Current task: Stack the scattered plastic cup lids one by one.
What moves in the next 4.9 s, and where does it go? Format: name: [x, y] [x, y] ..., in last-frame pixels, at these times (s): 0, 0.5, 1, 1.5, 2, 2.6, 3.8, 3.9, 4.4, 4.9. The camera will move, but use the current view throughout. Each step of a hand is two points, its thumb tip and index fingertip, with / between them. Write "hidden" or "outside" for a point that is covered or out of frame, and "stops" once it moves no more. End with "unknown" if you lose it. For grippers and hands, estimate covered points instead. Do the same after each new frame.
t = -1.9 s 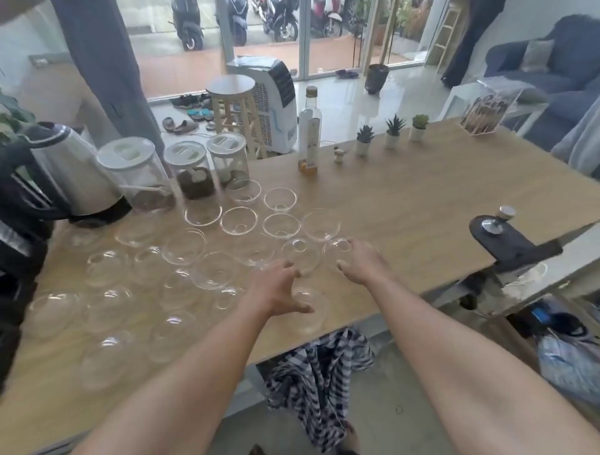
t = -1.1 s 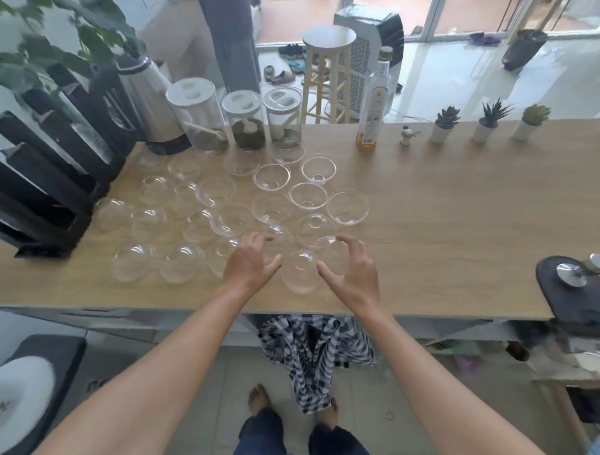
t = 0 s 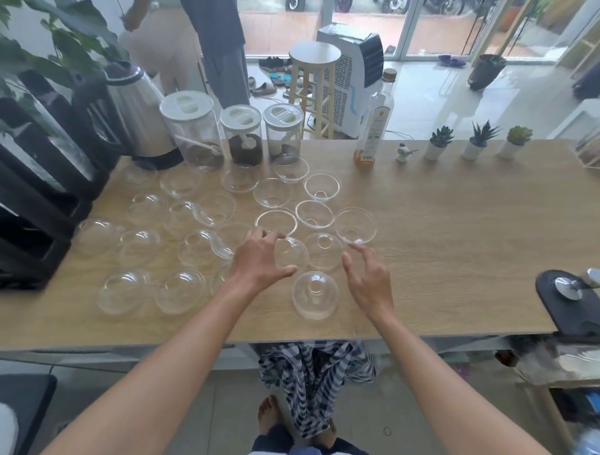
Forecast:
stack of clear dome lids: [315, 295] [311, 298] [291, 277] [285, 279] [283, 282] [287, 279] [288, 271] [287, 270] [285, 270] [281, 272]
clear dome lid: [289, 255] [310, 295] hidden hidden hidden hidden hidden hidden hidden hidden
clear dome lid: [323, 250] [323, 250] [320, 251] [332, 254] [286, 278] hidden hidden hidden hidden hidden
clear dome lid: [228, 278] [228, 278] [228, 278] [235, 280] [235, 273] [287, 275] hidden hidden hidden hidden
clear dome lid: [355, 226] [355, 226] [355, 226] [355, 226] [355, 226] [355, 226] [299, 260] [294, 270] hidden hidden
clear dome lid: [315, 215] [315, 215] [315, 215] [315, 215] [315, 215] [315, 215] [315, 215] [315, 215] [316, 220] [300, 228]
left hand: [297, 266]/[283, 234] [317, 310]/[314, 273] [298, 296]/[292, 248] [256, 292]/[230, 260] [249, 284]/[228, 257] [301, 290]/[290, 253] [303, 278]/[287, 232] [299, 286]/[286, 241] [303, 287]/[283, 238] [309, 260]/[283, 215]
right hand: [343, 255]/[348, 245] [339, 238]/[341, 232] [314, 261]/[322, 240] [319, 264]/[336, 240] [272, 290]/[282, 260] [349, 248]/[363, 228] [322, 234]/[325, 235] [320, 235]/[326, 229] [320, 236]/[318, 234] [317, 234]/[313, 229]

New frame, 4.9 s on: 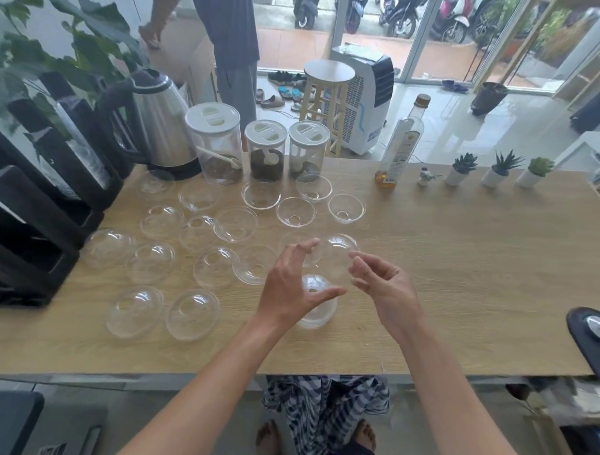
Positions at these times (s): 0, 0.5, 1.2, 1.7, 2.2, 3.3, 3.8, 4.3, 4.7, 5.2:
stack of clear dome lids: [314, 302] [306, 303] [276, 307] [276, 309] [276, 309] [280, 310] [271, 314] [244, 315] stops
clear dome lid: [336, 255] [307, 299] hidden hidden hidden hidden hidden hidden hidden hidden
clear dome lid: [295, 247] [295, 247] [300, 250] [280, 292] [275, 303] hidden hidden hidden hidden hidden
clear dome lid: [193, 314] [193, 314] [193, 314] [195, 309] [198, 310] [281, 306] hidden hidden hidden hidden
clear dome lid: [135, 311] [135, 311] [135, 311] [135, 311] [135, 311] [135, 311] [135, 311] [151, 296] [241, 287] [245, 310]
left hand: [345, 291]/[317, 240] [314, 321]/[299, 277] [289, 326]/[262, 272] [216, 318]/[185, 283] [217, 323]/[192, 287] [297, 329]/[285, 280] [218, 292]/[182, 264] [170, 299]/[130, 277] [254, 311]/[230, 264] [260, 331]/[240, 282]
right hand: [356, 264]/[349, 257] [330, 285]/[319, 293] [307, 267]/[305, 264] [304, 295]/[300, 284] [300, 293]/[309, 289] [324, 290]/[321, 278] [265, 337]/[283, 283] [238, 338]/[256, 284] [291, 277]/[297, 264] [270, 286]/[265, 274]

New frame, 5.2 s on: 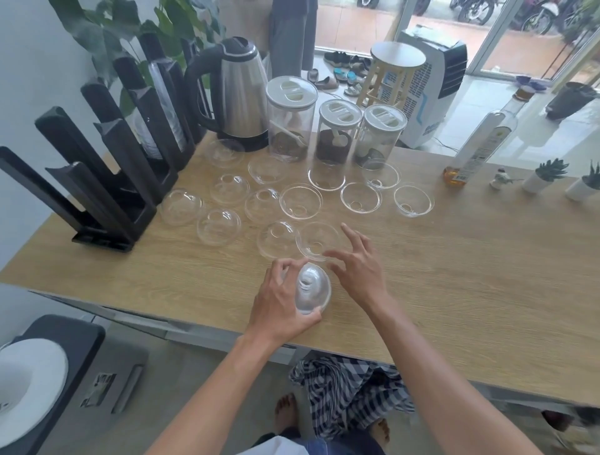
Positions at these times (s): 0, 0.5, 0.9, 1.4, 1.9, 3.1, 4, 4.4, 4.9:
stack of clear dome lids: [308, 289] [306, 292] [306, 292] [300, 283] [250, 282] [280, 272] [283, 271] [278, 273] [281, 276]
clear dome lid: [319, 241] [336, 232] [329, 234] [299, 280] hidden hidden hidden hidden hidden
clear dome lid: [278, 240] [278, 240] [278, 240] [278, 240] [283, 243] [280, 265] hidden hidden hidden
clear dome lid: [218, 227] [218, 227] [218, 227] [218, 227] [218, 227] [222, 223] [285, 266] hidden hidden
left hand: [322, 308]/[307, 258] [321, 269]/[296, 226] [342, 264]/[318, 212] [313, 303]/[300, 254] [264, 297]/[237, 249] [239, 229]/[214, 206] [295, 283]/[278, 239] [286, 257]/[274, 238] [284, 262]/[260, 260]
right hand: [329, 267]/[324, 254] [343, 244]/[345, 242] [355, 241]/[345, 239] [335, 255]/[323, 263] [284, 259]/[285, 237] [273, 288]/[288, 248] [313, 237]/[309, 233] [291, 253]/[291, 248] [292, 265]/[299, 261]

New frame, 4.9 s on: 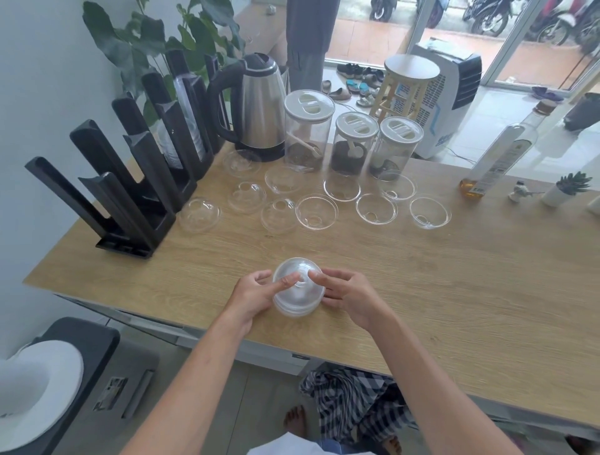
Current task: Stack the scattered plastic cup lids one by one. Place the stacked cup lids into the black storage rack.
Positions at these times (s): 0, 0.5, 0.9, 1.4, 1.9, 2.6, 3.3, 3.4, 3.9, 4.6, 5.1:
stack of clear dome lids: [298, 286] [306, 281] [295, 263] [170, 157] [60, 115] [76, 142] [113, 193] [117, 195] [120, 199] [126, 207] [136, 213]
left hand: [302, 273]/[276, 270] [310, 277]/[281, 260] [301, 260]/[266, 243] [165, 153]/[113, 132] [31, 92]/[38, 94] [45, 115]/[75, 127] [104, 178]/[125, 194] [104, 176]/[125, 195] [106, 180]/[121, 199] [116, 196]/[116, 202] [113, 191]/[120, 204]
right hand: [310, 276]/[315, 272] [315, 278]/[326, 266] [306, 261]/[312, 243] [187, 152]/[204, 135] [52, 95]/[122, 119] [58, 118]/[122, 154] [105, 174]/[142, 194] [115, 178]/[150, 196] [104, 178]/[158, 199] [101, 189]/[167, 199] [145, 209]/[174, 210]

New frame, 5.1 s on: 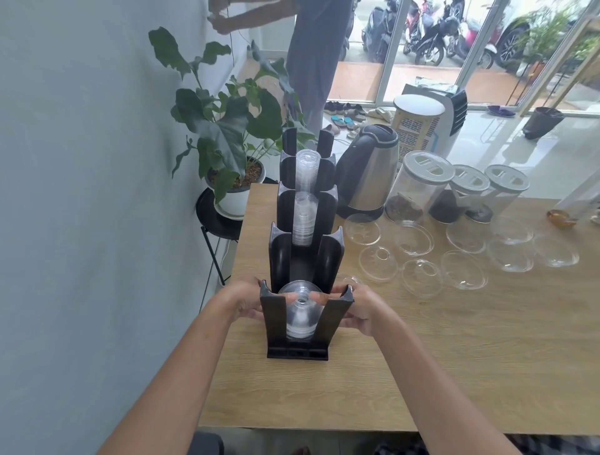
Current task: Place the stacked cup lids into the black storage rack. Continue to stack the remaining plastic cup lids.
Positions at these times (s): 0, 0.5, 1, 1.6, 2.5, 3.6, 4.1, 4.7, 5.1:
clear dome lid: [350, 284] [350, 284] [350, 284] [353, 278] [445, 303] hidden hidden hidden hidden
clear dome lid: [422, 278] [422, 278] [422, 278] [429, 280] [465, 321] hidden hidden hidden hidden
clear dome lid: [464, 271] [464, 271] [464, 271] [464, 271] [464, 271] [471, 293] [448, 309] hidden hidden
clear dome lid: [511, 256] [511, 256] [511, 256] [511, 256] [511, 256] [511, 256] [511, 256] [509, 265] [470, 294]
short stack of clear dome lids: hidden hidden hidden hidden hidden [485, 325] [467, 312] [491, 295] [475, 300]
left hand: [300, 295]/[277, 301] [285, 268]/[270, 266] [347, 219]/[309, 192] [400, 288]/[363, 252] [472, 317]/[447, 276] [503, 317]/[467, 271] [474, 332]/[443, 282] [529, 303]/[483, 252] [486, 315]/[453, 272]
right hand: [315, 304]/[328, 296] [320, 279]/[328, 282] [379, 246]/[378, 248] [423, 301]/[429, 266] [490, 307]/[491, 289] [517, 289]/[506, 285] [510, 282]/[510, 266] [532, 272]/[520, 268] [502, 273]/[498, 274]

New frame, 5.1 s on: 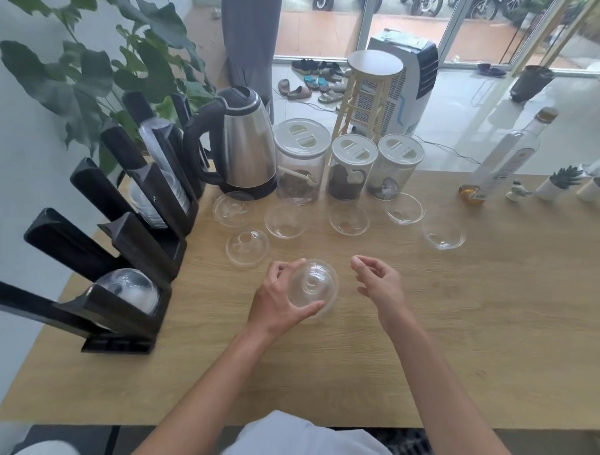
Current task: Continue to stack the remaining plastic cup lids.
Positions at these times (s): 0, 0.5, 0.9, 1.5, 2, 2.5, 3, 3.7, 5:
clear dome lid: [349, 220] [349, 220] [331, 238] [309, 283] hidden hidden hidden hidden hidden
clear dome lid: [247, 247] [247, 247] [247, 247] [247, 247] [247, 244] [261, 252] [294, 280] hidden hidden
clear dome lid: [286, 221] [286, 221] [286, 221] [286, 221] [286, 221] [286, 221] [295, 221] [302, 234] [297, 279]
short stack of clear dome lids: [312, 290] [310, 285] [304, 285] [309, 287] [290, 283] stops
left hand: [324, 306]/[304, 258] [320, 305]/[302, 256] [320, 283]/[295, 233] [318, 305]/[309, 261] [263, 253]/[228, 229] [269, 264]/[244, 231] [298, 301]/[289, 255] [303, 272]/[277, 216] [262, 217]/[229, 186]
right hand: [351, 260]/[352, 261] [350, 244]/[350, 233] [338, 244]/[339, 241] [322, 274]/[326, 269] [314, 271]/[314, 267] [313, 243]/[316, 232] [304, 238]/[303, 232] [327, 241]/[317, 235] [331, 281]/[331, 264]

